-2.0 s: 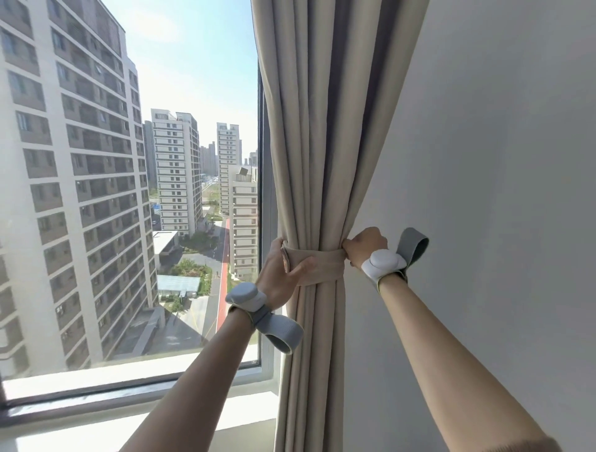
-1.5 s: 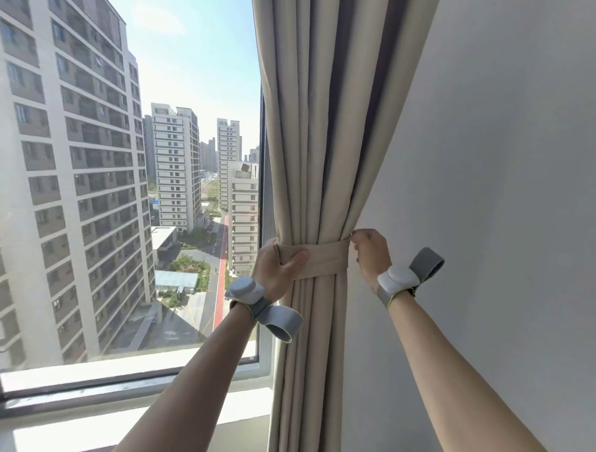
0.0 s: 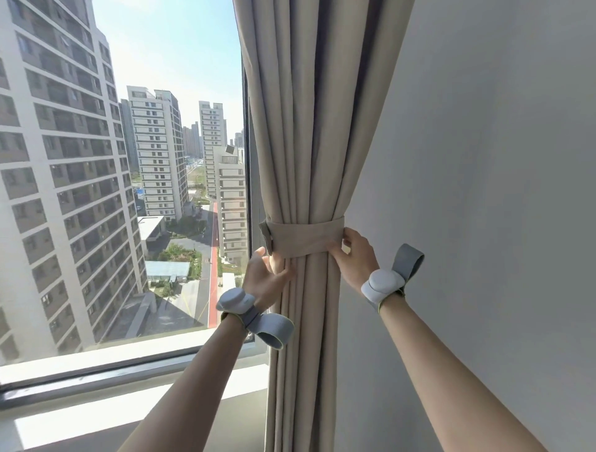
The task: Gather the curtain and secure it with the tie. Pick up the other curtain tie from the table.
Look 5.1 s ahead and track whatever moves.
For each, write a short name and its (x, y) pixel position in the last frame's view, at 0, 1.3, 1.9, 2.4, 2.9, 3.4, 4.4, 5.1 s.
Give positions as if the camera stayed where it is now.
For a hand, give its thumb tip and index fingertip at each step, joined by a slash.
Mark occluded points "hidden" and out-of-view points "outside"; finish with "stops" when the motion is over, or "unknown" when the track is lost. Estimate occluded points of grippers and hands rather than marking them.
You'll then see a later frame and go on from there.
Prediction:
beige pleated curtain: (307, 186) outside stops
left hand: (293, 266)/(282, 262) (397, 277)/(415, 280) outside outside outside outside outside outside
right hand: (330, 240)/(334, 239) (436, 284)/(429, 292) outside outside outside outside outside outside

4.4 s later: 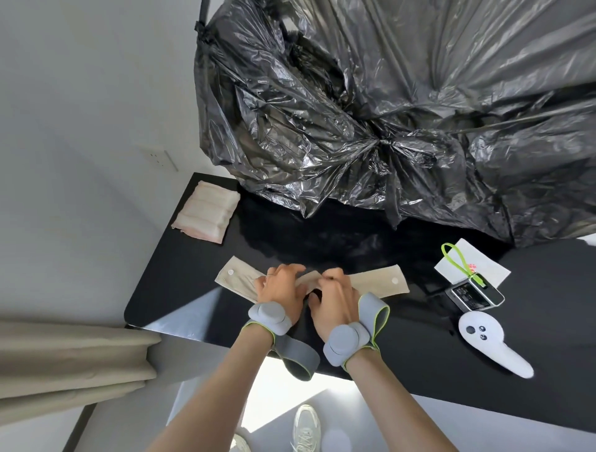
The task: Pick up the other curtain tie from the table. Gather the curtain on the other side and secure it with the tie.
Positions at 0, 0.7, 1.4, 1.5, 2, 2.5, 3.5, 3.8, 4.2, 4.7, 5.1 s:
beige curtain tie: (312, 280) (248, 233) hidden hidden hidden hidden hidden hidden hidden hidden hidden
left hand: (300, 282)/(304, 267) (263, 212)/(269, 228) unknown
right hand: (316, 296)/(313, 293) (263, 235)/(253, 202) unknown

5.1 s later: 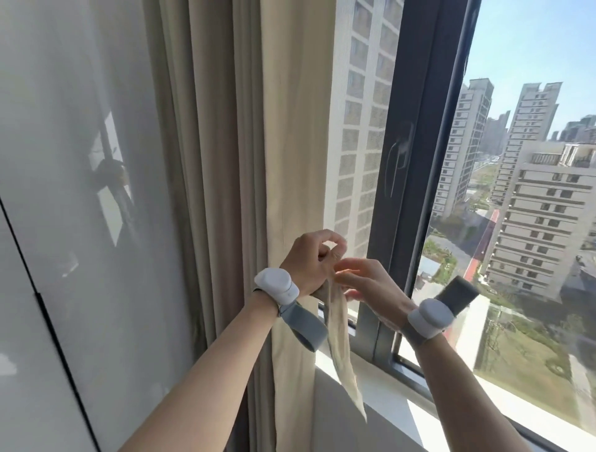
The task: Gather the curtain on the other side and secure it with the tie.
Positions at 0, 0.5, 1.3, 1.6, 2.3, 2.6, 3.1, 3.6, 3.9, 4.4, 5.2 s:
beige curtain tie: (335, 312) (320, 289) (272, 276) (239, 269) (224, 238) (219, 232) (219, 236) (221, 242) (223, 244) (229, 245) (231, 244)
beige pleated curtain: (251, 196) (251, 196) (226, 180) (216, 175) (206, 172) (207, 171) (205, 183) (210, 186) (216, 183) (225, 184) (228, 181)
left hand: (343, 243)/(344, 242) (293, 215)/(300, 205) (232, 202)/(232, 193) (203, 199)/(200, 189) (183, 185)/(169, 176) (182, 178)/(191, 190) (190, 179)/(202, 185) (218, 200)/(219, 188) (227, 194)/(227, 199) (228, 189)/(225, 201) (237, 189)/(238, 195)
right hand: (335, 278)/(326, 280) (304, 230)/(316, 247) (273, 217)/(268, 227) (252, 210)/(244, 218) (226, 194)/(223, 203) (223, 191)/(218, 200) (229, 193)/(220, 202) (231, 199)/(223, 201) (232, 197)/(228, 206) (242, 204)/(236, 209) (252, 199)/(234, 200)

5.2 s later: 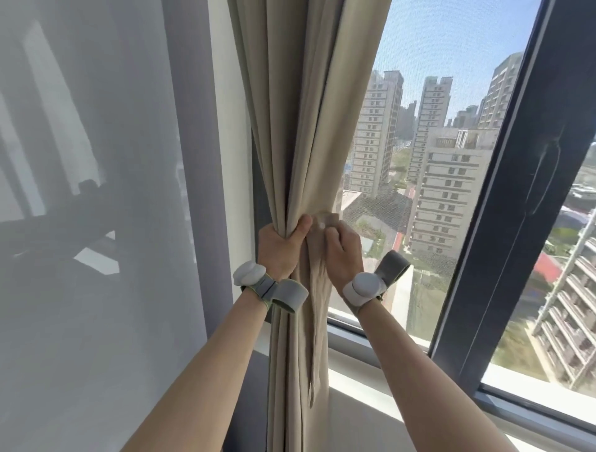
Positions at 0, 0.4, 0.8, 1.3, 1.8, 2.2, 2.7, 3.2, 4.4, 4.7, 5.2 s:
beige curtain tie: (319, 303) (330, 294) (342, 298) (327, 292) (330, 288) (353, 290) (351, 304) (352, 287) (341, 283) (342, 274) (345, 273)
beige pleated curtain: (298, 205) (307, 202) (305, 200) (306, 198) (307, 197) (306, 197) (305, 196) (306, 198) (310, 197) (309, 202) (298, 213)
left hand: (310, 215)/(308, 223) (296, 213)/(295, 237) (301, 211)/(301, 233) (320, 218)/(319, 219) (317, 217)/(313, 217) (308, 217)/(308, 222) (311, 223)/(307, 220) (310, 223)/(307, 228) (314, 219)/(310, 223) (312, 216)/(296, 217) (306, 222)/(286, 226)
right hand: (330, 228)/(317, 234) (347, 219)/(340, 230) (341, 219)/(336, 227) (322, 223)/(323, 231) (327, 212)/(326, 223) (353, 214)/(354, 222) (344, 219)/(338, 220) (357, 222)/(359, 214) (332, 219)/(344, 223) (335, 245)/(345, 245) (340, 274)/(362, 278)

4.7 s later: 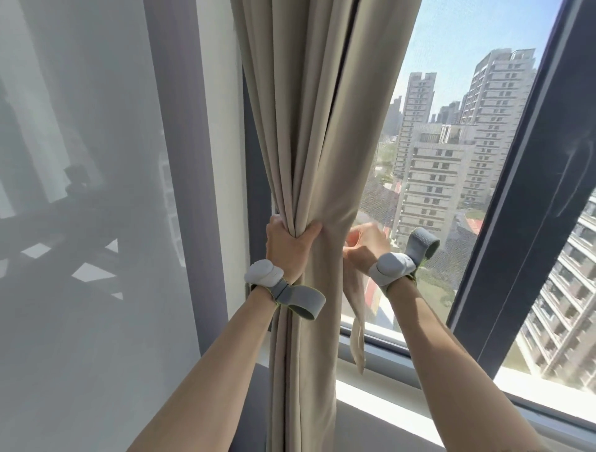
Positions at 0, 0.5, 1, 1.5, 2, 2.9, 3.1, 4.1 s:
beige curtain tie: (353, 284) (356, 284) (360, 306) (374, 400) (380, 441) (324, 382) (319, 363) (288, 323)
beige pleated curtain: (315, 205) (304, 219) (291, 235) (288, 258) (306, 275) (318, 263) (314, 266) (300, 238)
left hand: (319, 221)/(299, 221) (314, 229)/(290, 233) (301, 253)/(260, 251) (250, 285)/(211, 263) (226, 332)/(246, 319) outside/(319, 370) (289, 366)/(288, 364) (256, 311)/(264, 304)
right hand: (343, 251)/(354, 252) (349, 284)/(374, 289) (359, 314)/(383, 325) (351, 345)/(364, 312) (352, 355)/(351, 347) (359, 334)/(357, 335) (343, 331)/(345, 342) (288, 313)/(323, 335)

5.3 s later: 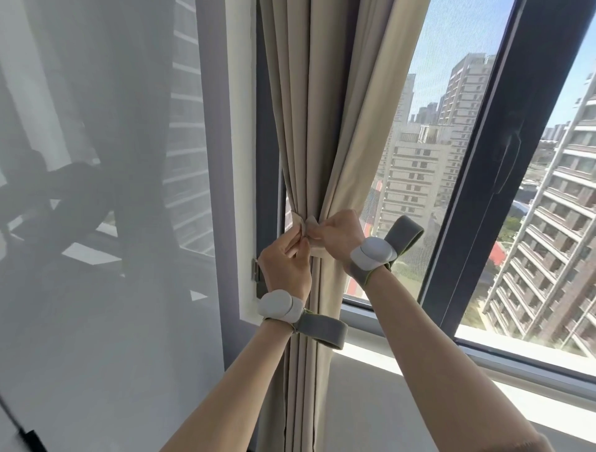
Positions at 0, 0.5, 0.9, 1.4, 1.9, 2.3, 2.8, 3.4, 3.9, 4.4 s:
beige curtain tie: (312, 233) (310, 230) (309, 226) (304, 231) (318, 240) (333, 235) (331, 229) (334, 228) (315, 227) (293, 225)
beige pleated curtain: (322, 191) (321, 189) (321, 186) (322, 188) (322, 185) (333, 177) (330, 171) (334, 164) (317, 166) (295, 161)
left hand: (306, 239)/(299, 221) (308, 239)/(299, 224) (307, 239)/(299, 227) (302, 244)/(304, 225) (303, 230)/(309, 224) (314, 225)/(318, 220) (307, 217)/(311, 222) (312, 216)/(299, 189) (297, 246)/(289, 215) (278, 243)/(271, 213)
right hand: (306, 219)/(314, 235) (307, 217)/(316, 230) (306, 216)/(317, 245) (315, 226)/(322, 242) (330, 232)/(332, 238) (359, 220)/(353, 227) (352, 215)/(353, 228) (360, 214)/(357, 217) (306, 241)/(343, 202) (310, 233)/(297, 216)

